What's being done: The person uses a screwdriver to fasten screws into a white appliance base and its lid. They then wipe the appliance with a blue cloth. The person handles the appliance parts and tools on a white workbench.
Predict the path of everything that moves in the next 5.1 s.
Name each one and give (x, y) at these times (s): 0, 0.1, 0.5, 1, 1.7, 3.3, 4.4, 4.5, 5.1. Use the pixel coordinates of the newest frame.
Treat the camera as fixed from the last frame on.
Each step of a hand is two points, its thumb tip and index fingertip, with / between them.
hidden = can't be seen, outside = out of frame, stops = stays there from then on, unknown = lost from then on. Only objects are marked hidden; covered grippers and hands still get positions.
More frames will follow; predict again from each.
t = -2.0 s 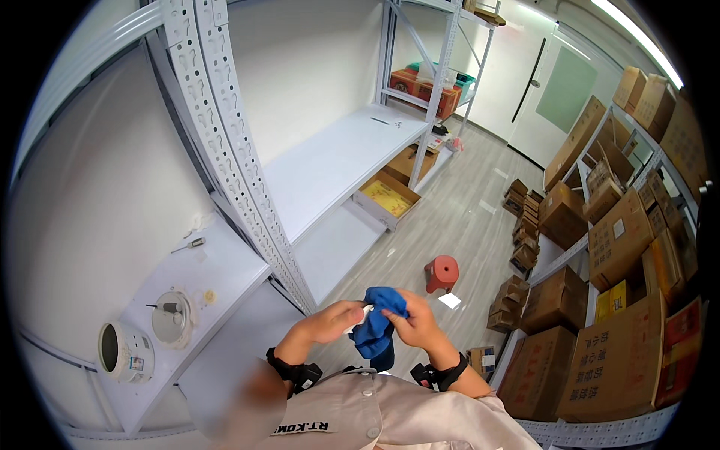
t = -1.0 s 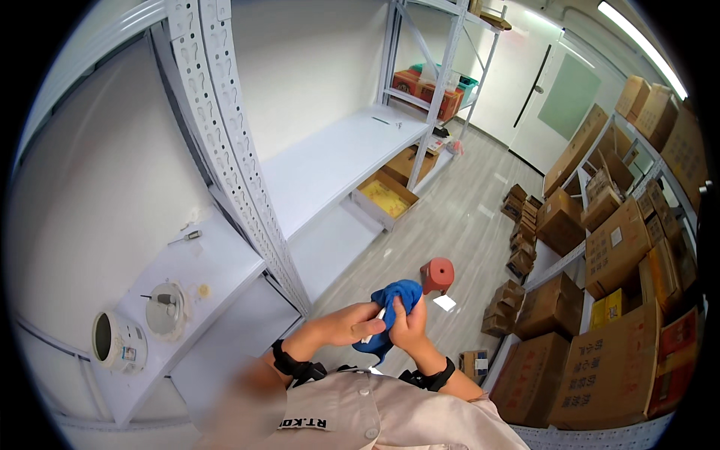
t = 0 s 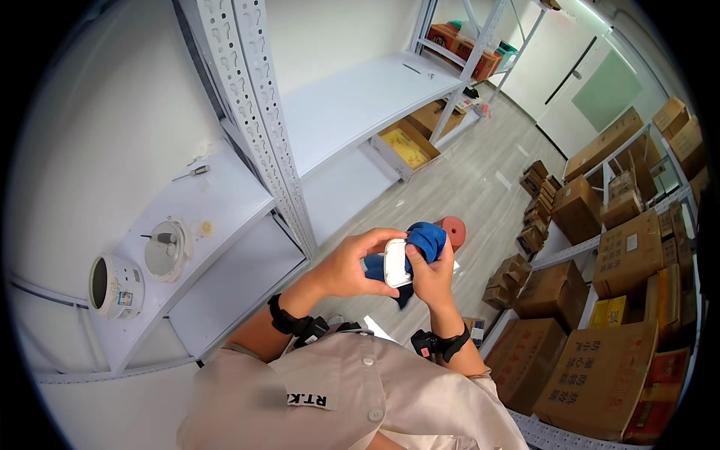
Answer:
blue cloth: (423, 244) (426, 243) (423, 256) (408, 243) (385, 238) (402, 251) (399, 257) (400, 258) (393, 268)
small white plastic cover: (396, 262) (395, 259) (378, 238) (389, 225) (377, 222) (417, 221) (386, 248) (387, 248) (391, 235)
left hand: (393, 297)/(405, 235) (393, 295)/(405, 231) (378, 281)/(380, 214) (387, 261)/(383, 213) (348, 212)/(382, 217) (373, 236)/(391, 218) (369, 248)/(393, 243) (371, 252)/(393, 245) (390, 263)/(384, 209)
right hand: (406, 244)/(416, 228) (409, 243)/(418, 228) (450, 230)/(445, 218) (403, 236)/(404, 224) (385, 249)/(384, 231) (385, 259)/(393, 247) (379, 254)/(401, 234) (380, 255)/(402, 234) (382, 259)/(382, 243)

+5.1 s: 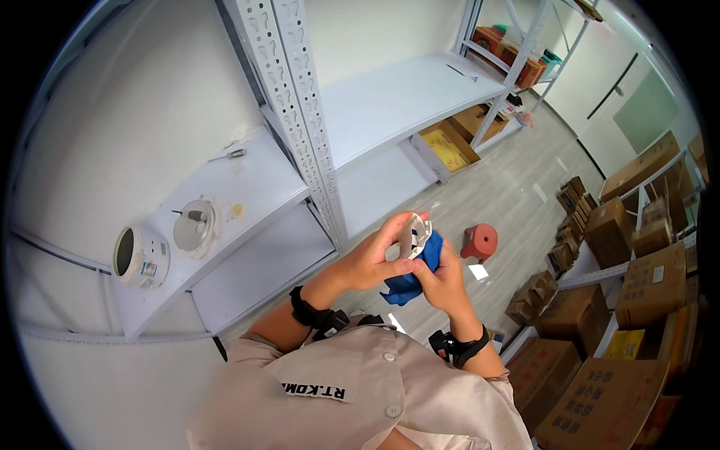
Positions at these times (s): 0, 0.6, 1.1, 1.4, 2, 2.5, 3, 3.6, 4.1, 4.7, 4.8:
blue cloth: (416, 270) (403, 281) (372, 262) (337, 238) (297, 185) (290, 181) (283, 194) (279, 197) (289, 230) (272, 285) (255, 291)
small white plastic cover: (414, 236) (399, 231) (347, 227) (310, 210) (271, 196) (272, 197) (267, 195) (260, 193) stops
left hand: (414, 265)/(415, 209) (401, 258)/(395, 208) (359, 253)/(349, 212) (323, 231)/(311, 196) (281, 205)/(266, 189) (281, 207)/(267, 188) (276, 200)/(265, 180) (284, 242)/(282, 210) (278, 239)/(279, 225) (261, 292)/(252, 274) (246, 300)/(234, 285)
right hand: (407, 260)/(409, 243) (397, 270)/(397, 258) (355, 265)/(358, 243) (323, 239)/(327, 222) (286, 182)/(293, 171) (278, 179)/(284, 167) (273, 185)/(279, 174) (255, 177)/(261, 168) (303, 218)/(303, 200) (296, 309)/(272, 275) (278, 307)/(258, 275)

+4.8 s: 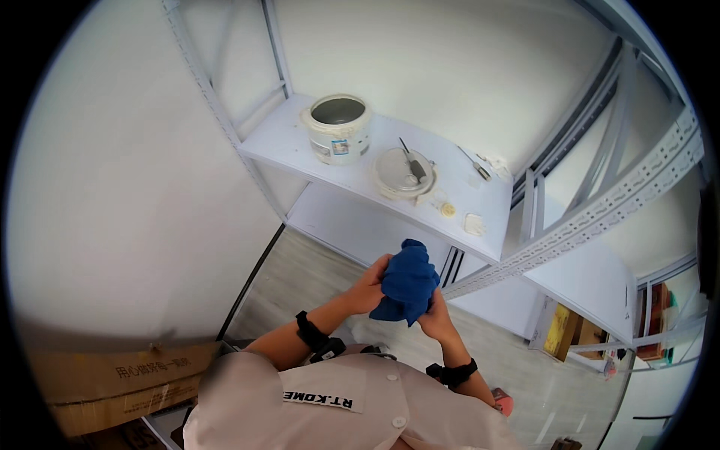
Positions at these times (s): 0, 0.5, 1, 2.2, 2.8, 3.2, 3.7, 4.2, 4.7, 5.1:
blue cloth: (407, 282) (339, 227) (335, 208) (367, 157) (360, 161) (361, 157) (369, 162) (375, 144) (369, 150) (375, 145)
left hand: (400, 283)/(403, 260) (312, 266)/(308, 197) (327, 235)/(337, 194) (343, 138)/(350, 121) (334, 150)/(362, 123) (335, 149)/(362, 122) (335, 151)/(364, 123) (334, 149)/(363, 124) (335, 149)/(358, 130) (335, 150)/(358, 131)
right hand: (403, 310)/(418, 273) (353, 241)/(359, 208) (346, 218)/(365, 185) (361, 164)/(382, 148) (345, 166)/(365, 155) (349, 163)/(368, 150) (360, 162)/(378, 155) (354, 151)/(382, 142) (363, 146)/(376, 146) (362, 145)/(381, 143)

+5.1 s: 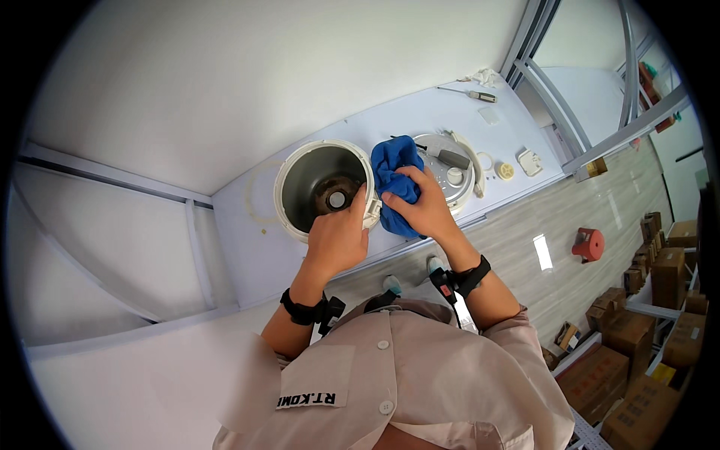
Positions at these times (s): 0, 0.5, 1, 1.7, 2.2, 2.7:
blue cloth: (397, 182) (394, 185) (396, 186) (380, 168) (395, 176) (410, 179)
left hand: (362, 231)/(361, 185) (364, 231)/(363, 187) (364, 231)/(362, 187) (363, 230)/(363, 188) (362, 232)/(367, 199) (364, 230)/(364, 198)

